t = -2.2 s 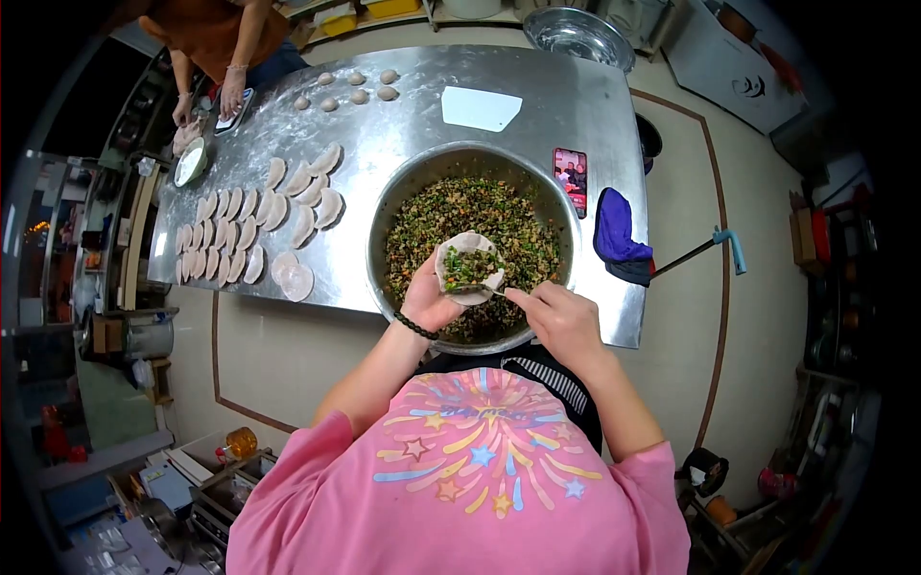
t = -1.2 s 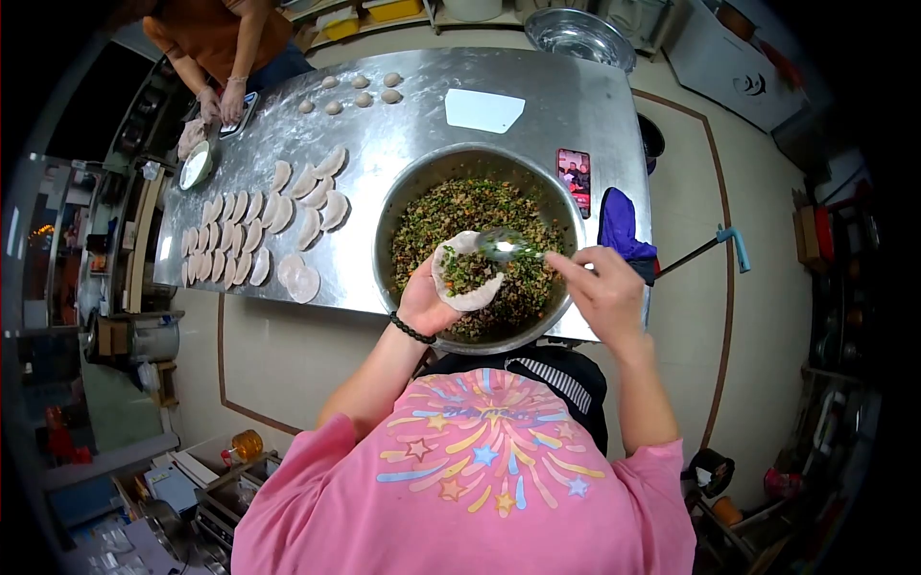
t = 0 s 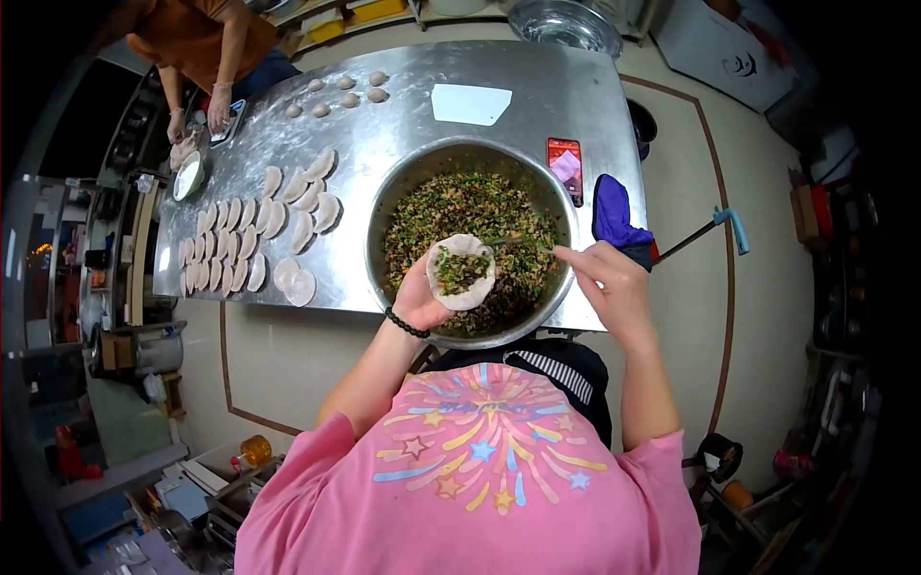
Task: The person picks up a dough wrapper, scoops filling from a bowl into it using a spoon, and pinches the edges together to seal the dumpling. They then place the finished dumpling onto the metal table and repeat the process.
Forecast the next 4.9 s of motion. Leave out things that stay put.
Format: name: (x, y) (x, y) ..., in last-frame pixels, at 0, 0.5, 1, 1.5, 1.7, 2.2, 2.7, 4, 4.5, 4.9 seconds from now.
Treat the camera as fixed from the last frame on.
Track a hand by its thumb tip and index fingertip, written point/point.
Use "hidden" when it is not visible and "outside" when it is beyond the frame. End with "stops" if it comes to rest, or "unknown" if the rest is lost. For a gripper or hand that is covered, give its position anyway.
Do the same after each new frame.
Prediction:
metal spoon: (530, 246) (555, 269) (580, 293) hidden hidden hidden hidden hidden hidden hidden
dough wrapper folded into a dumpling: (460, 272) (478, 275) (490, 280) (498, 278) (498, 277) (494, 279) (497, 286) (496, 291) stops
left hand: (441, 243)/(478, 241) (442, 237)/(494, 243) (485, 274)/(501, 262) (499, 306)/(500, 258) (500, 307)/(498, 258) (499, 305)/(496, 261) (502, 311)/(505, 268) (509, 305)/(516, 276) stops
right hand: (573, 277)/(559, 263) (528, 292)/(519, 260) (497, 303)/(502, 292) (522, 303)/(535, 255) (531, 301)/(541, 274) (536, 295)/(543, 283) (535, 302)/(542, 289) (528, 301)/(537, 288) (528, 300)/(537, 289) (527, 301)/(532, 283)

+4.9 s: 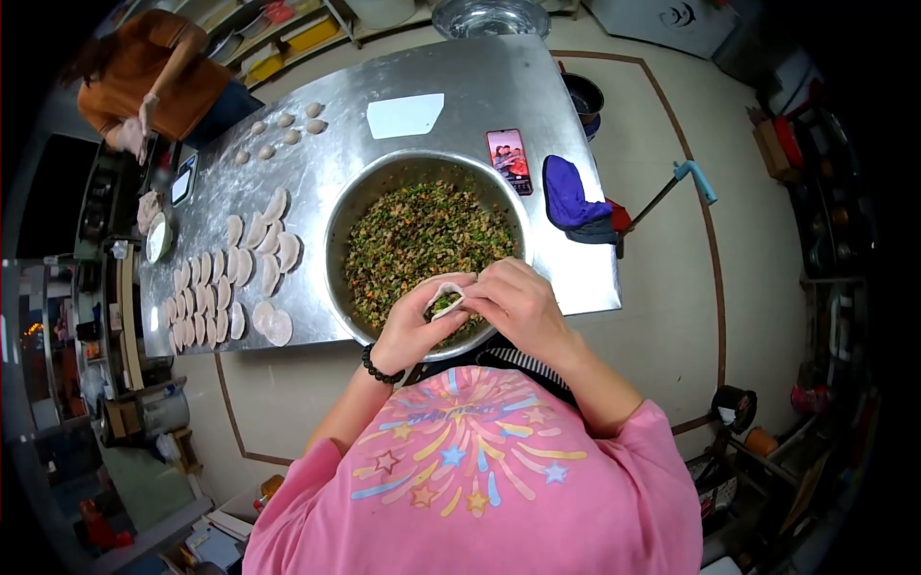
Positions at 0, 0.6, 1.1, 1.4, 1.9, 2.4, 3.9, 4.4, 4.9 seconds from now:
dough wrapper folded into a dumpling: (446, 302) (445, 308) (433, 291) (434, 292) (440, 299) (439, 303) (458, 339) (457, 332) (457, 313)
left hand: (463, 317)/(467, 282) (466, 331)/(467, 275) (453, 321)/(455, 275) (451, 324)/(453, 275) (454, 326)/(456, 283) (456, 329)/(460, 291) (452, 342)/(462, 323) (446, 327)/(461, 321) (446, 304)/(462, 301)
right hand: (471, 305)/(471, 288) (466, 310)/(466, 297) (465, 292)/(470, 279) (464, 295)/(470, 280) (455, 307)/(461, 288) (457, 309)/(461, 297) (468, 311)/(483, 308) stops

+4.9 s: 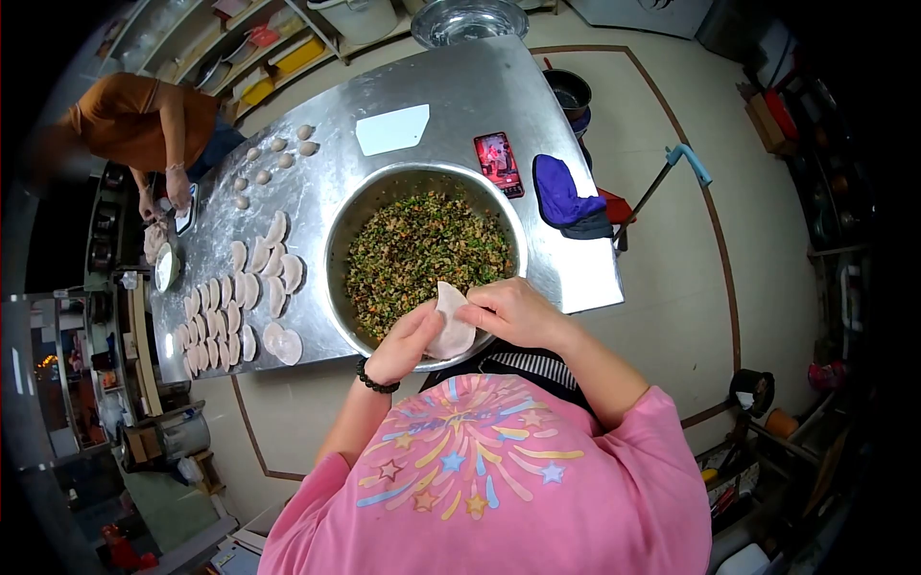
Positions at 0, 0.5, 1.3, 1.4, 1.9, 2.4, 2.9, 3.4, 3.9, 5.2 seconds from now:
dough wrapper folded into a dumpling: (450, 322) (447, 307) (438, 298) (436, 297) (421, 287) (409, 286) (419, 294) (432, 302) (443, 308) (463, 337)
left hand: (439, 314)/(457, 309) (432, 310)/(447, 287) (419, 299)/(441, 275) (411, 295)/(435, 274) (386, 294)/(426, 267) (374, 290)/(402, 259) (387, 286)/(417, 261) (403, 286)/(438, 270) (419, 288)/(448, 283) (450, 325)/(463, 318)
right hand: (462, 318)/(480, 315) (464, 302)/(472, 311) (455, 311)/(462, 317) (453, 318)/(462, 322) (435, 334)/(452, 333) (439, 320)/(451, 323) (445, 317)/(466, 317) (453, 311)/(474, 311) (457, 308)/(476, 307) (448, 300)/(449, 290)

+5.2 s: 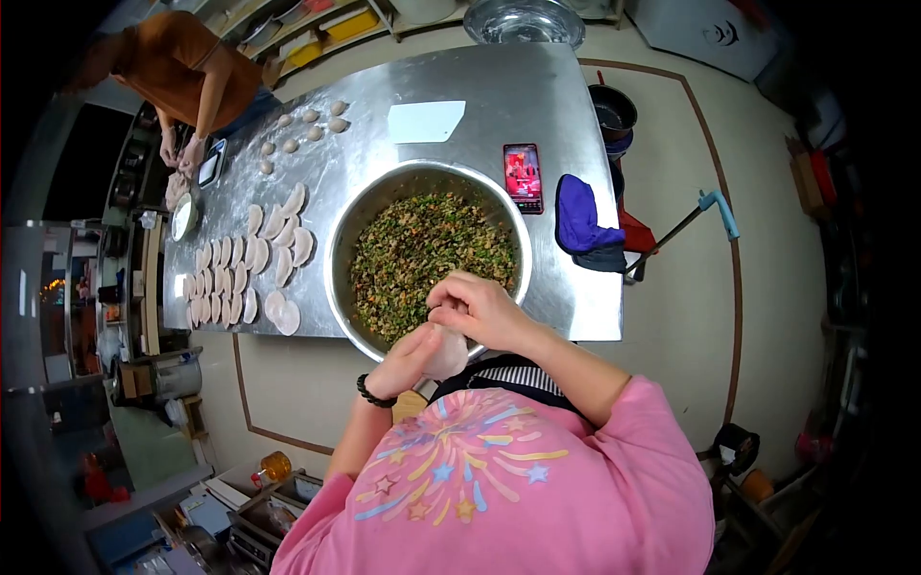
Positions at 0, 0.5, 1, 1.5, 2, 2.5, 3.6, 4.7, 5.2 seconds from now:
dough wrapper folded into a dumpling: (445, 352) (295, 244) (314, 208) stops
round dough wrapper: (286, 318) (286, 318) (286, 318) (286, 318) (264, 315) (432, 324) (441, 323) (432, 333) (433, 334)
left hand: (436, 337)/(452, 331) (301, 236)/(300, 234) (272, 218)/(270, 214) (283, 316)/(271, 305) (258, 319)/(260, 310) (408, 301)/(418, 303) (419, 311)/(431, 311) (412, 313)/(423, 307) (412, 314)/(423, 312)
right hand: (435, 316)/(439, 305) (495, 284)/(492, 287) (473, 321)/(470, 323) (428, 325)/(431, 328) (406, 322)/(410, 319) (420, 303)/(424, 296) (428, 297)/(427, 295) (417, 315)/(418, 311) (417, 316)/(419, 311)

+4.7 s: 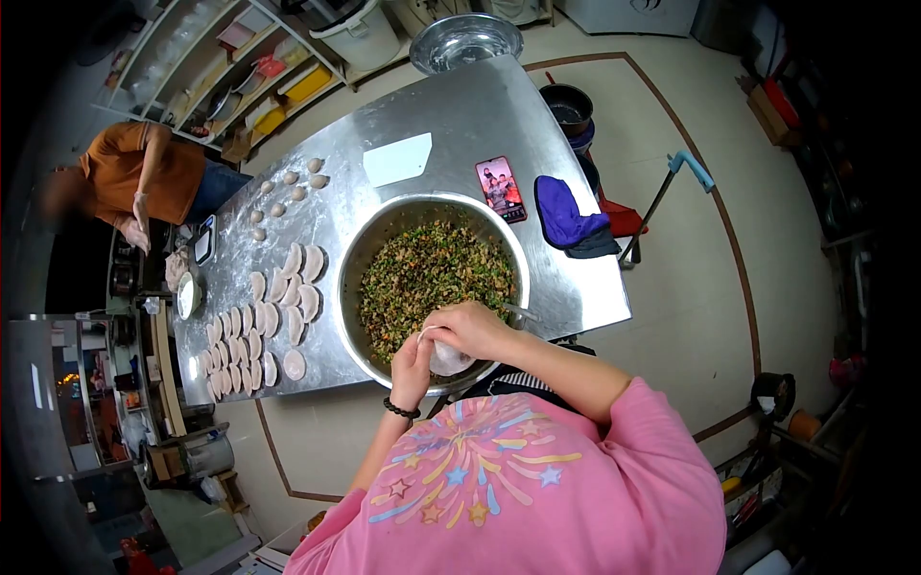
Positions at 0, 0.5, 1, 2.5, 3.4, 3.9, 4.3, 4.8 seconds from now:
metal spoon: (518, 310) (518, 310) (518, 310) (518, 310) (498, 286) (471, 271) (461, 312) (428, 313)
round dough wrapper: (449, 351) (450, 352) (454, 352) (449, 344) (388, 352) (385, 364) (403, 368) (420, 336)
left hand: (426, 337)/(436, 331) (426, 338)/(437, 335) (434, 337)/(441, 334) (441, 341)/(443, 329) (365, 335)/(379, 314) (366, 351)/(370, 329) (381, 363)/(392, 346) (393, 323)/(408, 308)
right hand: (431, 337)/(431, 334) (431, 337)/(432, 333) (433, 333)/(434, 329) (434, 324)/(433, 320) (505, 307)/(508, 306) (499, 278)/(495, 274) (476, 313)/(469, 310) (457, 314)/(442, 308)

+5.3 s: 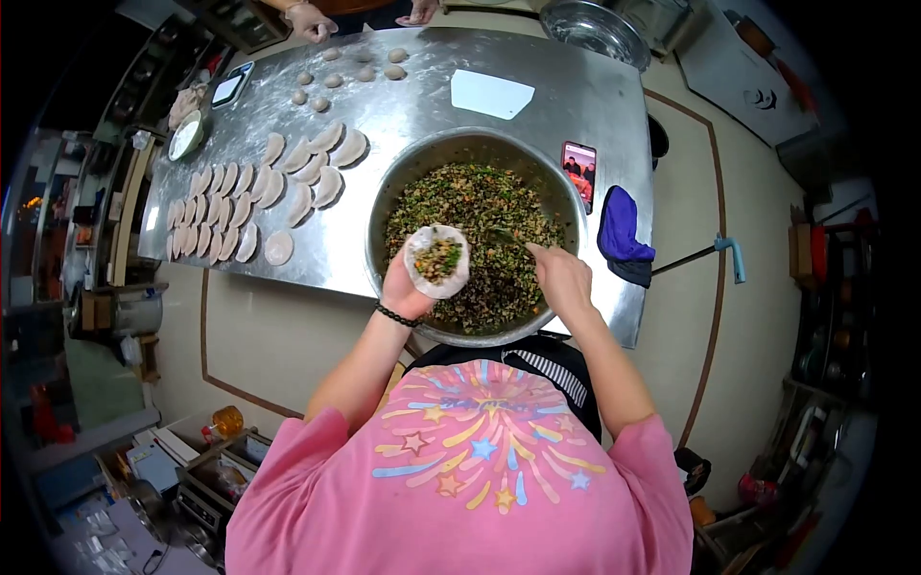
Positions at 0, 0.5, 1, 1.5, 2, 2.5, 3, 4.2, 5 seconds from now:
metal spoon: (520, 243) (505, 247) (480, 265) (486, 272) (490, 267) (539, 274) (581, 318) hidden hidden
round dough wrapper: (436, 260) (420, 282) (453, 263) (460, 260) (462, 267) (461, 274) (498, 297) (503, 277) (495, 273)
left hand: (415, 236)/(442, 230) (400, 260)/(425, 252) (429, 234)/(461, 230) (437, 231)/(468, 224) (437, 241)/(469, 234) (437, 245)/(473, 243) (472, 262)/(507, 272) (501, 302)/(496, 249) (497, 297)/(492, 248)
right hand: (541, 257)/(529, 238) (521, 258)/(512, 252) (524, 286)/(503, 268) (531, 295)/(508, 276) (531, 291)/(510, 274) (554, 293)/(548, 278) (498, 324)/(504, 312) (530, 319)/(542, 290) (537, 292)/(543, 279)

